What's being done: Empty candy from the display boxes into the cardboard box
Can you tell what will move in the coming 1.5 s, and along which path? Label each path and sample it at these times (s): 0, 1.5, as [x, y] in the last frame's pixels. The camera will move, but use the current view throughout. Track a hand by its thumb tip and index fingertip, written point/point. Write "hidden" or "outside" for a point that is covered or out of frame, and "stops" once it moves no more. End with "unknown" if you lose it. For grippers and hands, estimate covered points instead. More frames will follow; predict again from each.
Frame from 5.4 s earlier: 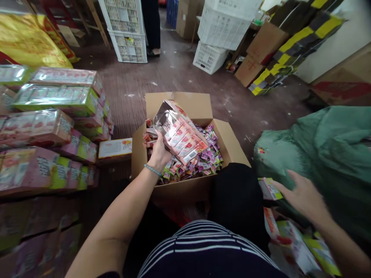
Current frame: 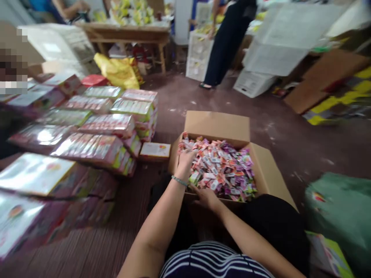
left hand: [198, 150]/[193, 150] [163, 180]/[161, 180]
right hand: [193, 204]/[190, 185] [200, 206]/[195, 191]

